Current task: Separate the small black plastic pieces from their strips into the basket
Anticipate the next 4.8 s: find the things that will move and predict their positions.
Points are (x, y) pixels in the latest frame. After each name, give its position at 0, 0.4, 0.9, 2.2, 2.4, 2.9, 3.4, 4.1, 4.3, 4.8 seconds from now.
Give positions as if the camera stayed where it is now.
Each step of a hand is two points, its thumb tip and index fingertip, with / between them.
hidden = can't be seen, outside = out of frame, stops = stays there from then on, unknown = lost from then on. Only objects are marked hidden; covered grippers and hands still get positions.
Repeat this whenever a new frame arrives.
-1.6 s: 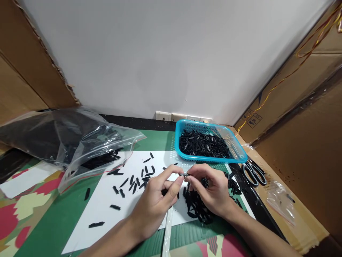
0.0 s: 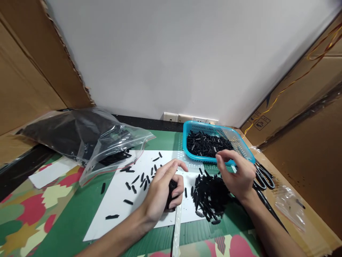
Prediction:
handful of black plastic pieces: (171, 191) (178, 198) (181, 202) (179, 195) (179, 194) (178, 192) (178, 192) (176, 192) (175, 192) (178, 196)
left hand: (180, 160)/(185, 170) (183, 163)/(194, 173) (186, 166)/(194, 173) (192, 169)/(188, 180) (191, 169)/(188, 179) (189, 167)/(186, 181) (189, 166)/(186, 180) (186, 166)/(186, 182) (183, 164)/(186, 180) (184, 164)/(188, 176)
right hand: (219, 155)/(218, 156) (201, 174)/(200, 178) (184, 198)/(183, 204) (197, 170)/(198, 175) (196, 169)/(197, 174) (195, 174)/(193, 175) (195, 173)/(193, 176) (199, 173)/(197, 177) (214, 159)/(213, 160) (183, 202)/(179, 201)

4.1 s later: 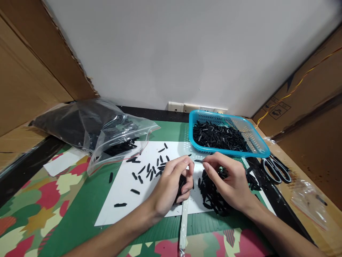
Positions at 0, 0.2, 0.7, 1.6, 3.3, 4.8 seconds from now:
left hand: (191, 157)/(192, 174) (188, 155)/(191, 171) (189, 155)/(194, 167) (194, 158)/(194, 170) (196, 161)/(191, 178) (203, 168)/(197, 185)
right hand: (206, 165)/(203, 169) (222, 149)/(221, 151) (188, 194)/(184, 193) (191, 181)/(191, 185) unknown

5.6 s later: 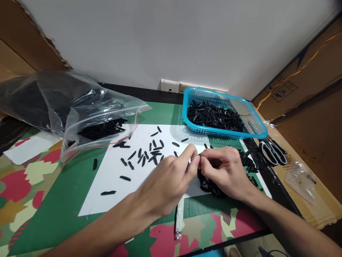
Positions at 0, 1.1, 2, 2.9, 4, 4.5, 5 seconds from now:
left hand: (200, 159)/(195, 171) (201, 154)/(195, 170) (202, 150)/(192, 162) (197, 149)/(187, 163) (191, 141)/(191, 155) (192, 142)/(186, 162) (191, 142)/(184, 163)
right hand: (201, 161)/(212, 176) (200, 153)/(210, 174) (194, 162)/(199, 161) (223, 136)/(224, 148) (191, 159)/(190, 164) (198, 152)/(195, 152) (198, 150)/(196, 152)

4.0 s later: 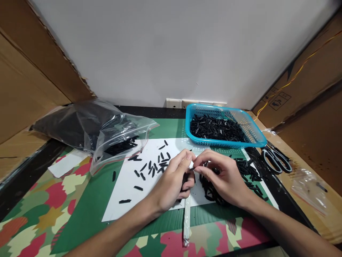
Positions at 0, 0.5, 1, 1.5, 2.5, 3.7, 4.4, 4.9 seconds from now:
handful of black plastic pieces: (185, 179) (185, 175) (184, 175) (182, 176) hidden (181, 175) (182, 177) (177, 174)
left hand: (195, 152)/(195, 165) (195, 153)/(191, 171) (194, 154)/(189, 171) (188, 148)/(194, 158) (200, 158)/(194, 166) (193, 152)/(191, 169) (196, 154)/(193, 169) (184, 144)/(188, 161)
right hand: (195, 168)/(194, 172) (201, 162)/(198, 162) (201, 160)/(199, 162) (230, 133)/(227, 129) (202, 159)/(201, 163) (204, 160)/(203, 164) (207, 159)/(205, 163) (200, 163)/(199, 167)

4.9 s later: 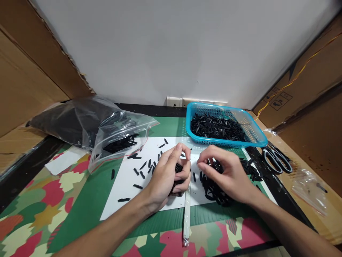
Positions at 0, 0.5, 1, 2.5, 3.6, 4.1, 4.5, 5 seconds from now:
handful of black plastic pieces: (177, 173) (179, 173) (182, 177) (184, 176) (184, 178) (184, 178) (183, 177) (183, 174)
small black plastic piece: hidden hidden hidden hidden hidden (192, 170) (197, 161) (197, 159)
left hand: (184, 142)/(189, 160) (181, 141)/(193, 154) (195, 151)/(193, 167) (197, 152)/(194, 170) (185, 146)/(197, 162) (193, 149)/(197, 158) (198, 155)/(192, 170) (197, 153)/(190, 170)
right hand: (201, 162)/(200, 166) (189, 176)/(187, 178) (204, 158)/(203, 160) (204, 155)/(204, 161) (216, 146)/(212, 141) (196, 169)/(195, 171) (200, 162)/(199, 161) (201, 161)/(199, 159)

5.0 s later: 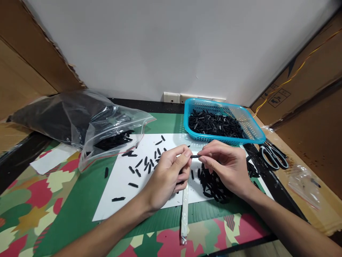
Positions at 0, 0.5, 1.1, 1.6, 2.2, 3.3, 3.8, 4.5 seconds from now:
handful of black plastic pieces: (181, 173) (181, 174) (178, 175) (183, 180) (181, 175) (181, 174) (181, 175) (173, 173)
left hand: (195, 150)/(188, 168) (197, 150)/(187, 167) (187, 144)/(191, 160) (193, 147)/(195, 158) (192, 147)/(195, 159) (194, 152)/(190, 166) (195, 152)/(191, 166) (177, 136)/(182, 142)
right hand: (200, 158)/(197, 157) (201, 157)/(199, 160) (226, 132)/(229, 142) (188, 178)/(189, 182) (194, 165)/(195, 169) (201, 157)/(200, 158) (201, 158)/(199, 157) (189, 167)/(187, 168)

